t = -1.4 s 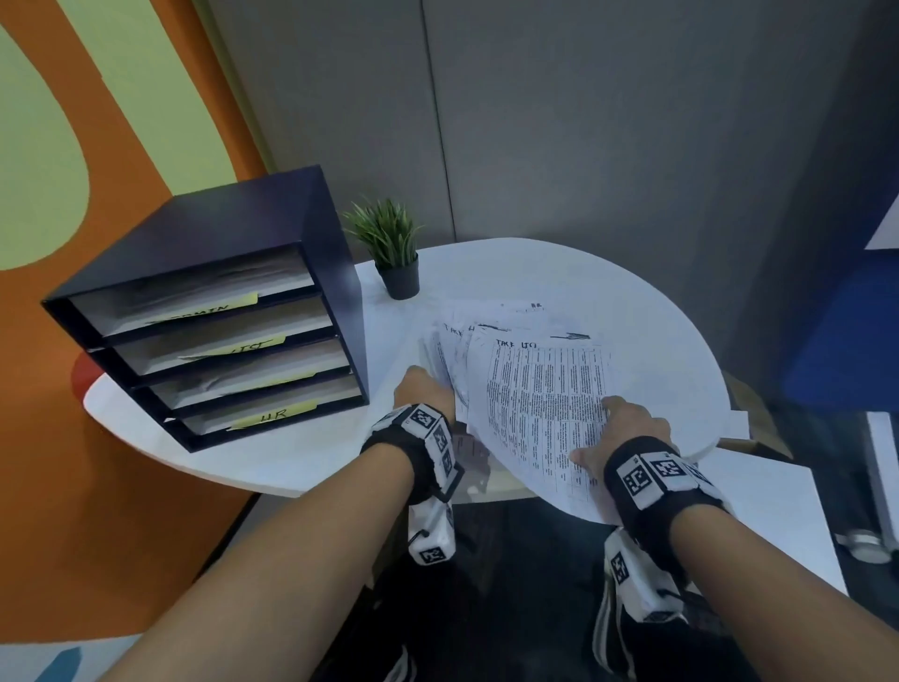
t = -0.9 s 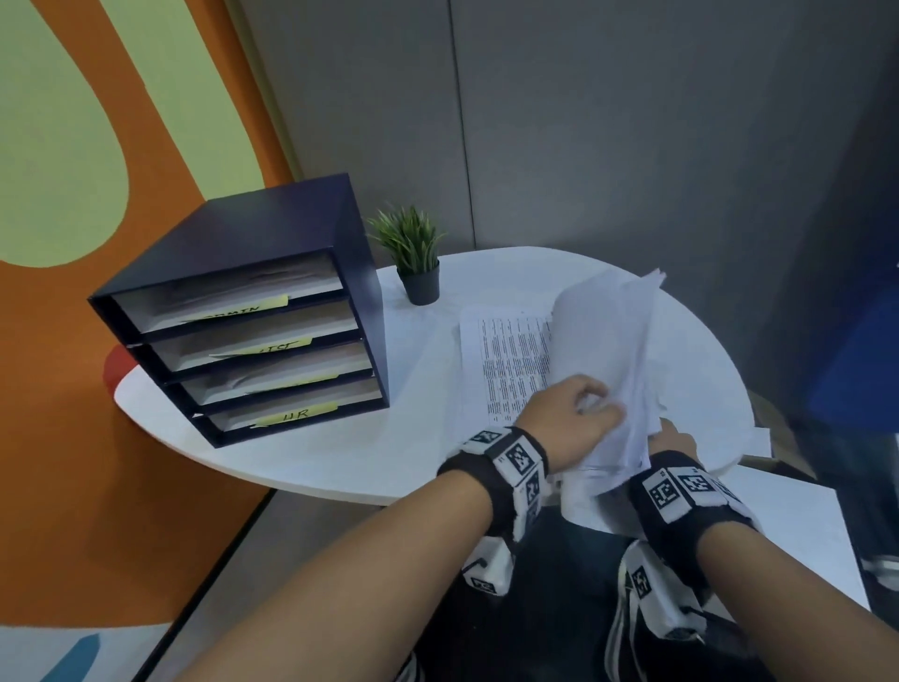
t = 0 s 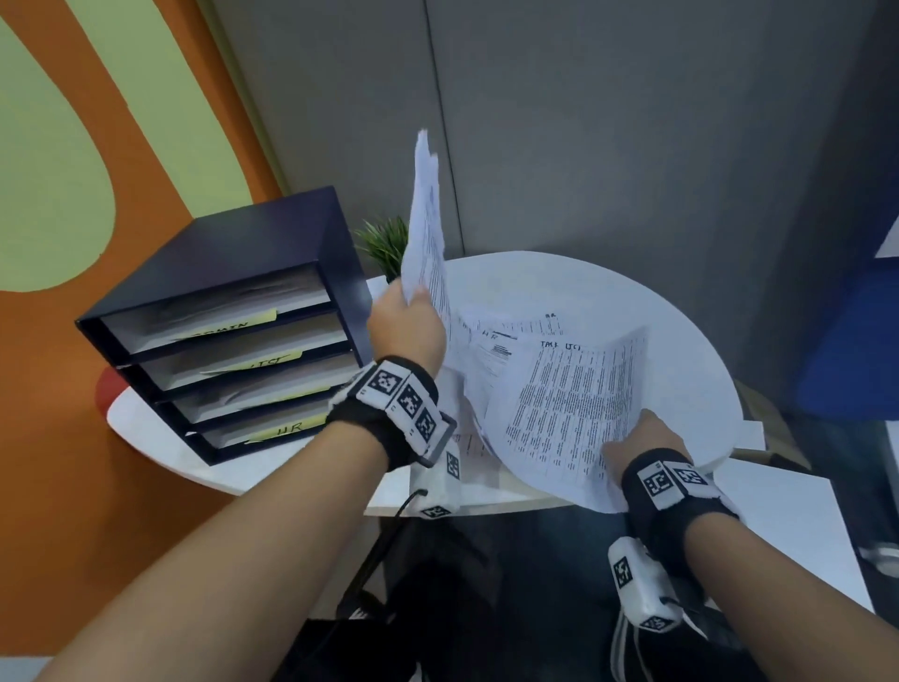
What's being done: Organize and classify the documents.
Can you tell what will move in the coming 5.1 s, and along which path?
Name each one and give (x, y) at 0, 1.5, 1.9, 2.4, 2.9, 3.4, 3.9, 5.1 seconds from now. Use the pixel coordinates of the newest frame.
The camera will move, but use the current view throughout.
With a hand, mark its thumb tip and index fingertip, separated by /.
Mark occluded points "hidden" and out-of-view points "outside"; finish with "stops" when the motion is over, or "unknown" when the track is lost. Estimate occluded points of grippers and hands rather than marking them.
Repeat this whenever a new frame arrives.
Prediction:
task list sheets with blue heading: (426, 239) (521, 399) (527, 387) (534, 406) (572, 397) (504, 416) (512, 414) (500, 390)
left hand: (417, 289)/(432, 298) (486, 394)/(460, 382) (459, 394)/(474, 402) (453, 392)/(440, 415) (430, 432)/(432, 433) (441, 385)/(423, 408) (439, 405)/(411, 394) (428, 340)/(423, 330)
right hand: (620, 448)/(632, 437) (562, 420)/(589, 403) (585, 406)/(592, 393) (598, 408)/(612, 398) (634, 411)/(642, 404) (565, 417)/(575, 410) (604, 379)/(600, 384) (547, 414)/(568, 422)

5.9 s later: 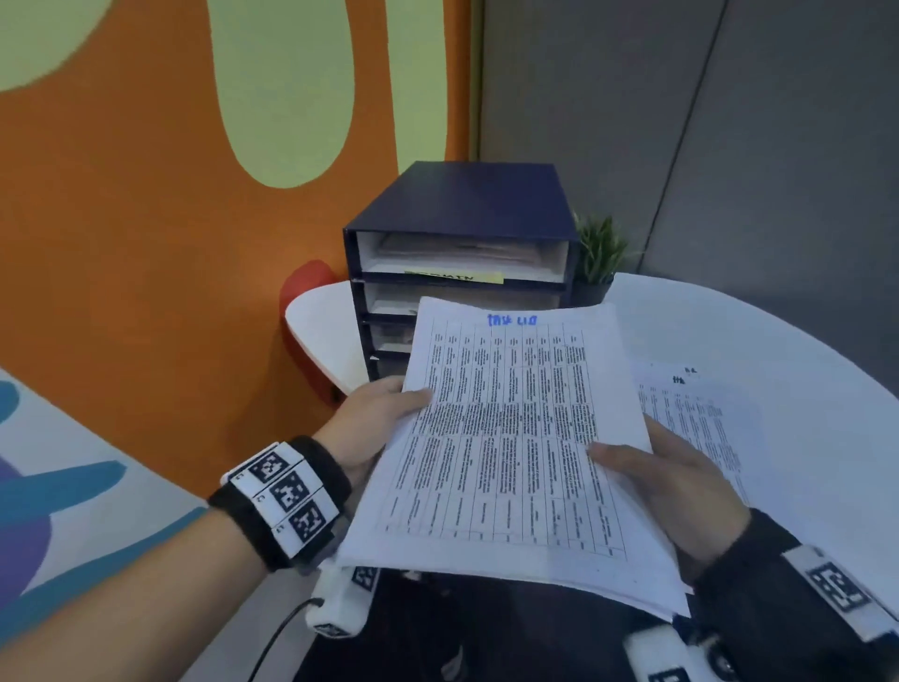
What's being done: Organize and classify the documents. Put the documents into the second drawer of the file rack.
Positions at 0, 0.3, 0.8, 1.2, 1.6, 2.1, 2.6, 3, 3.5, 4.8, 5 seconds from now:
task list sheets with blue heading: (508, 443) (448, 394) (441, 334) (442, 303) (447, 297) (447, 297) hidden hidden hidden hidden hidden
printed table sheet marked HR: (695, 429) (695, 429) (695, 429) (695, 429) (695, 429) (695, 429) (695, 429) (698, 458) (702, 486) (546, 478) (494, 453)
left hand: (428, 396)/(441, 399) (385, 369)/(389, 382) (388, 354)/(395, 348) (377, 296)/(380, 297) (421, 306)/(421, 303) (435, 316)/(435, 307) (616, 400)/(613, 399) (657, 446)/(596, 415) (639, 477)/(591, 436) (465, 466)/(463, 475) (410, 441)/(410, 464)
right hand: (592, 455)/(576, 420) (526, 396)/(511, 388) (514, 334)/(521, 345) (532, 284)/(536, 303) (520, 313)/(517, 314) (496, 311)/(497, 304) (729, 435)/(713, 430) (774, 514)/(802, 498) (788, 540)/(802, 520) (655, 546)/(631, 520) (580, 508)/(560, 486)

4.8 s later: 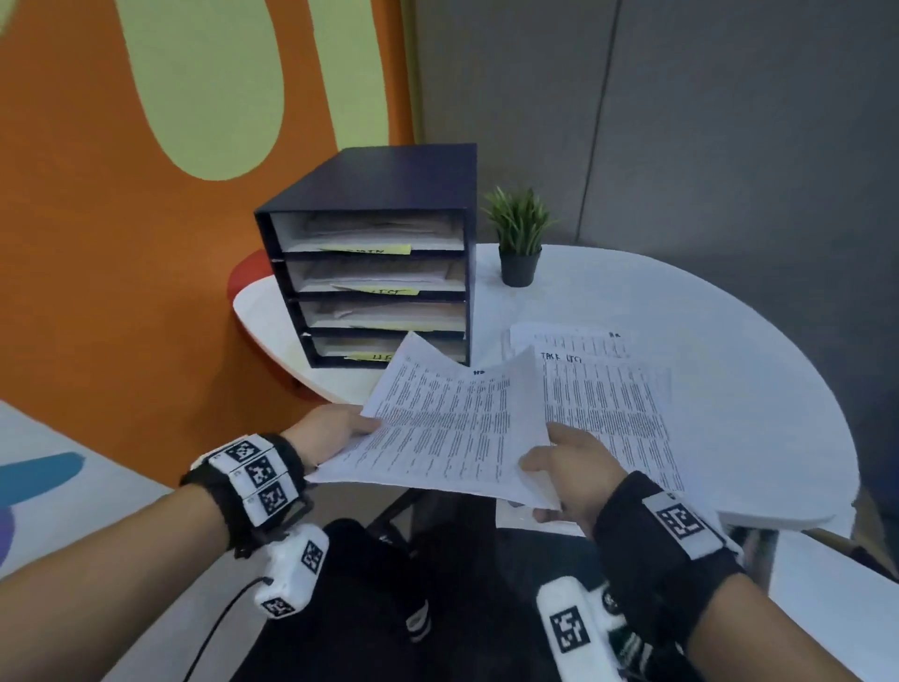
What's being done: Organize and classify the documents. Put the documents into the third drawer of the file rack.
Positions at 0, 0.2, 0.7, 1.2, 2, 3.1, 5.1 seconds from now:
printed table sheet marked HR: (442, 422) (386, 404) (342, 380) (352, 348) hidden hidden hidden
task list sheet with black heading: (611, 415) (611, 415) (611, 415) (611, 415) (611, 415) (524, 424) hidden
left hand: (381, 421)/(384, 431) (331, 403)/(332, 424) (298, 393)/(306, 406) (317, 341)/(324, 355) (484, 407)/(486, 407) (450, 420)/(452, 431) (351, 370)/(352, 366)
right hand: (529, 469)/(511, 450) (466, 443)/(453, 427) (441, 400)/(423, 378) (442, 370)/(441, 373) (599, 394)/(598, 385) (600, 460)/(650, 438) (436, 374)/(444, 367)

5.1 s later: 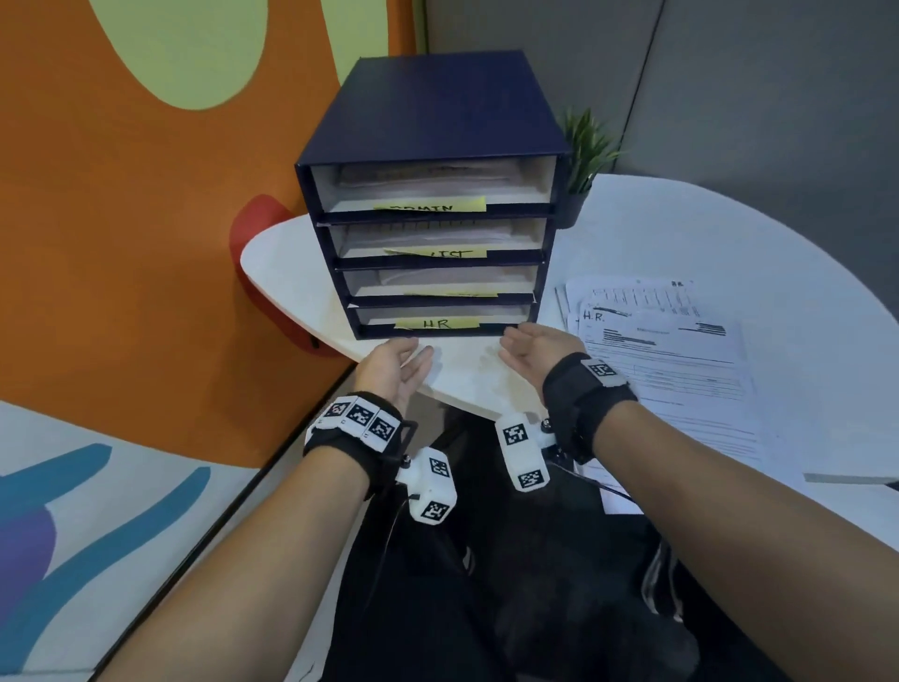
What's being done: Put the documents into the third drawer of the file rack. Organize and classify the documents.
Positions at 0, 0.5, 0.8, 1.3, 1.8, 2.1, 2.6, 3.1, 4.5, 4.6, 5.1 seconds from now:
task list sheet with black heading: hidden hidden hidden hidden hidden hidden hidden (454, 324) (470, 398) (472, 401) (449, 440)
HR form sheets: (674, 387) (651, 405) (662, 406) (662, 400) (672, 412) (661, 370) stops
left hand: (416, 347)/(414, 341) (619, 398)/(576, 383) (623, 435)/(566, 392) (582, 383)/(577, 376) (582, 382)/(577, 387) (449, 339)/(441, 324) (442, 316)/(440, 333) (478, 364)/(450, 336) (460, 415)/(433, 414) (403, 379)/(379, 403) (361, 392)/(355, 393)
right hand: (511, 346)/(513, 334) (734, 399)/(734, 387) (771, 459)/(774, 434) (755, 436)/(774, 412) (717, 434)/(743, 396) (641, 429)/(640, 396) (597, 412)/(605, 377) (596, 413)/(605, 378) (531, 392)/(567, 373) (541, 395)/(557, 381) (524, 415)/(524, 406)

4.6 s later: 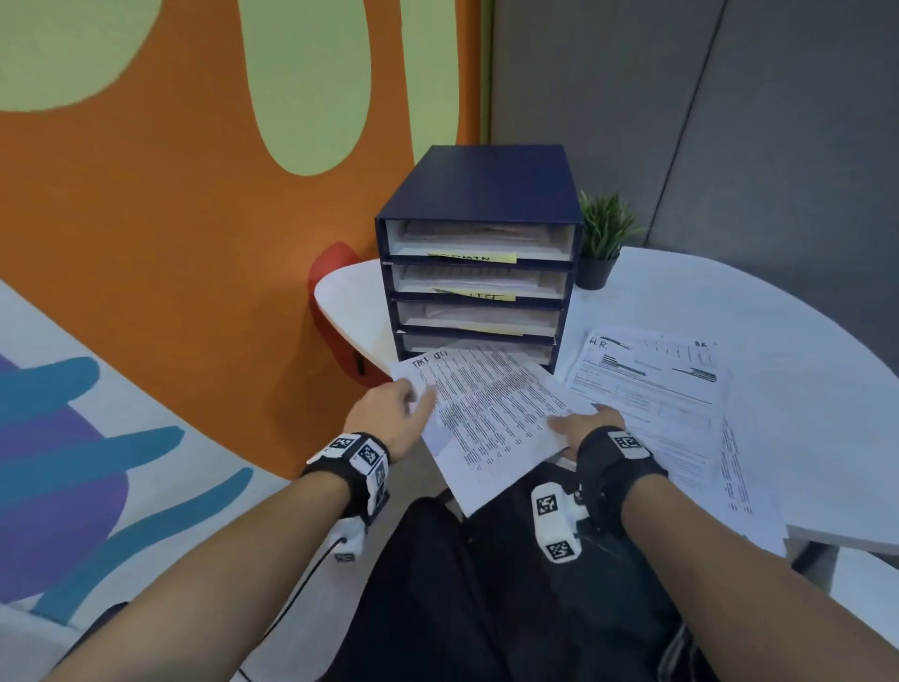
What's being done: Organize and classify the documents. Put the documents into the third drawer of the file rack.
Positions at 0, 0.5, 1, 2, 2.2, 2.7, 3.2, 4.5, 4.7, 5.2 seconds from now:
task list sheet with black heading: (489, 415) (465, 444) (489, 348) hidden hidden hidden hidden hidden hidden hidden
HR form sheets: (657, 401) (657, 401) (657, 401) (657, 401) (657, 401) (662, 428) (637, 414) (600, 446) (557, 437) (428, 403)
left hand: (434, 389)/(412, 409) (398, 401)/(392, 403) (425, 356)/(432, 364) (492, 334)/(490, 336) (567, 387)/(563, 386) (604, 446)/(563, 415) (545, 400)/(547, 396) (490, 463)/(498, 455) (464, 432)/(466, 431) (362, 413)/(357, 416)
right hand: (551, 421)/(568, 413) (530, 426)/(532, 422) (556, 312)/(547, 314) (571, 363)/(574, 352) (661, 414)/(660, 407) (683, 466)/(676, 453) (694, 451)/(721, 424) (640, 477)/(628, 453) (596, 476)/(587, 449) (471, 423)/(470, 405)

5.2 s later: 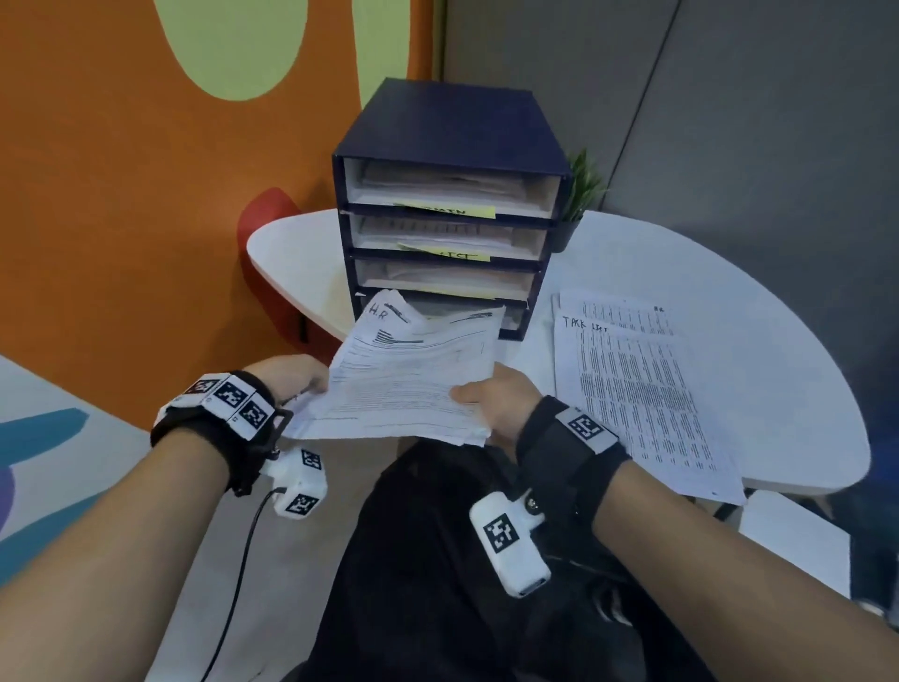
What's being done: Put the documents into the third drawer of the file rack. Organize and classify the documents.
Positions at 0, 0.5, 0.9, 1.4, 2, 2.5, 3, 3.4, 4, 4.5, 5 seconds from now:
HR form sheets: (410, 377) (335, 388) (363, 345) (381, 285) hidden hidden hidden hidden hidden hidden hidden
task list sheet with black heading: (639, 401) (639, 401) (639, 401) (639, 401) (639, 401) (639, 401) (615, 405) (607, 393) (575, 390) (560, 382) (495, 344)
left hand: (322, 388)/(318, 392) (351, 394)/(350, 397) (396, 375)/(396, 374) (366, 326)/(358, 331) (397, 334)/(385, 325) (458, 345)/(455, 336) (544, 411)/(541, 410) (597, 433)/(581, 442) (569, 394)/(570, 397) (534, 375)/(563, 388) (484, 360)/(498, 348)
right hand: (452, 396)/(448, 376) (497, 417)/(488, 400) (497, 365)/(495, 359) (486, 341)/(500, 336) (457, 326)/(460, 321) (517, 344)/(508, 333) (705, 456)/(698, 431) (673, 444)/(665, 427) (674, 439)/(671, 430) (674, 444)/(685, 434) (606, 408)/(607, 408)

